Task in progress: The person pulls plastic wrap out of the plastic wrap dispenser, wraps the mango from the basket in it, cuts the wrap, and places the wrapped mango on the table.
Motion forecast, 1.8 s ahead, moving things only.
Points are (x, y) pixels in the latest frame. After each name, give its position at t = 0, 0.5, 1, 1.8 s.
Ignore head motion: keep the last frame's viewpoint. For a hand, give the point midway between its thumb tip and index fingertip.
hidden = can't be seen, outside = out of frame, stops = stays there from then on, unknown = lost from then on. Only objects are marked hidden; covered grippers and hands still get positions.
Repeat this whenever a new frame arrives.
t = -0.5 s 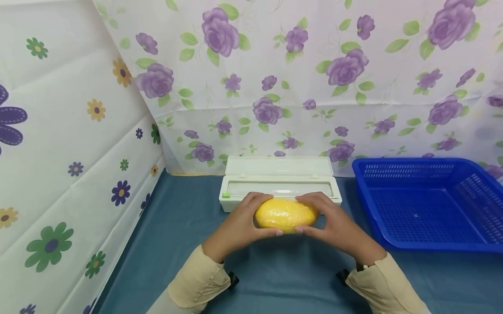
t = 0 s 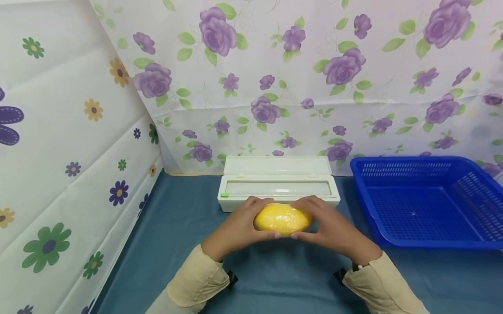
yellow mango in plastic wrap: (283, 219) (281, 226) (280, 232) hidden
left hand: (274, 215) (273, 223) (272, 230) unknown
right hand: (286, 218) (282, 226) (280, 231) unknown

